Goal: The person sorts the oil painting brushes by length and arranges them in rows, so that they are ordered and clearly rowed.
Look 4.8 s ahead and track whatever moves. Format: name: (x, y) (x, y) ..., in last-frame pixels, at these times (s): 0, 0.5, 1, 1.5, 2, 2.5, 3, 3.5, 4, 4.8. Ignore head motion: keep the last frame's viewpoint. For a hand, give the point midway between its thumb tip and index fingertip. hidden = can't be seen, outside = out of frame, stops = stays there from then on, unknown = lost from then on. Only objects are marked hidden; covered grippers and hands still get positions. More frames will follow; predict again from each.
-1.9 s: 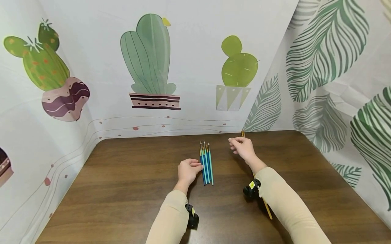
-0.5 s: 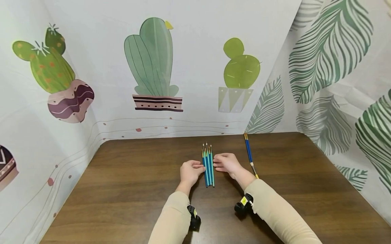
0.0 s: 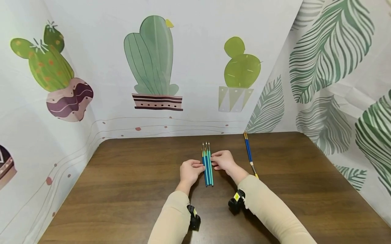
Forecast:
long mint-green paintbrush: (211, 164) (211, 164) (212, 164) (216, 164) (223, 164) (233, 166) (245, 167) (257, 170) (264, 177) (266, 184)
right hand: (211, 157) (210, 157) (211, 156) (214, 154) (221, 153) (230, 151) (243, 150) (253, 153) (260, 158) (261, 166)

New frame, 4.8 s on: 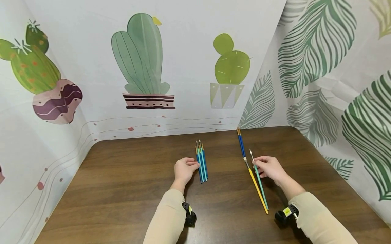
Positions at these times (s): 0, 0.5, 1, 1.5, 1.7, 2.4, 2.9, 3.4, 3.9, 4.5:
right hand: (254, 162) (253, 165) (252, 167) (252, 168) (252, 168) (252, 165) (249, 159) (244, 157) (238, 155) (230, 154)

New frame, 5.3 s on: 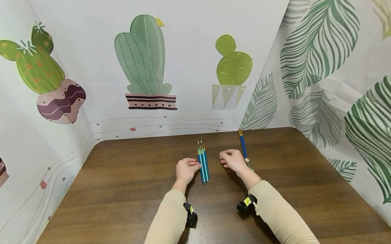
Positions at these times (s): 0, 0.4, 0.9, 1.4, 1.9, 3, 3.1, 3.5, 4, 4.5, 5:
short blue paintbrush: (206, 162) (206, 162) (206, 162) (206, 162) (206, 162) (207, 162) (207, 162) (209, 162) (213, 160) (220, 158) (228, 156)
right hand: (222, 154) (217, 155) (211, 155) (208, 154) (208, 155) (205, 156) (205, 156) (208, 156) (212, 155) (219, 152) (227, 150)

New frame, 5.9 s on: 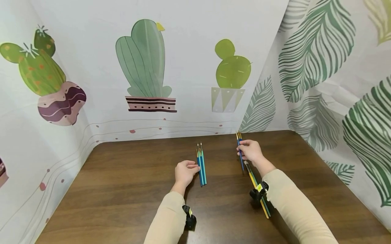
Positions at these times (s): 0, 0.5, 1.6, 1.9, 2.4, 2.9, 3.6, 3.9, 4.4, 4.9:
short blue paintbrush: (240, 152) (243, 148) stops

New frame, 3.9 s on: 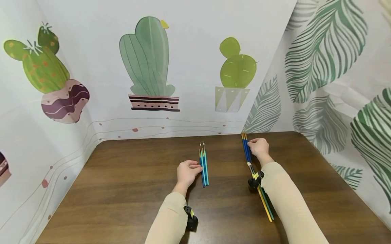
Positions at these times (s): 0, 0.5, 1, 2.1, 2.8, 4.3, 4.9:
right hand: (250, 143) (248, 142) (241, 143) (222, 150) (213, 155) (204, 158) (207, 156)

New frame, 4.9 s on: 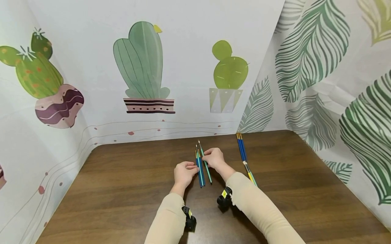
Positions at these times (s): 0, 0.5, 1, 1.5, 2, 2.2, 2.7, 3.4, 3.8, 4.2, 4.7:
long mint-green paintbrush: (205, 162) (209, 158) (217, 155) (223, 155) (230, 155) (233, 155) (243, 157) (251, 158) (255, 162) (257, 168) (261, 175)
right hand: (203, 156) (208, 152) (215, 149) (222, 148) (229, 148) (232, 148) (241, 149) (250, 152) (254, 156) (257, 162) (260, 169)

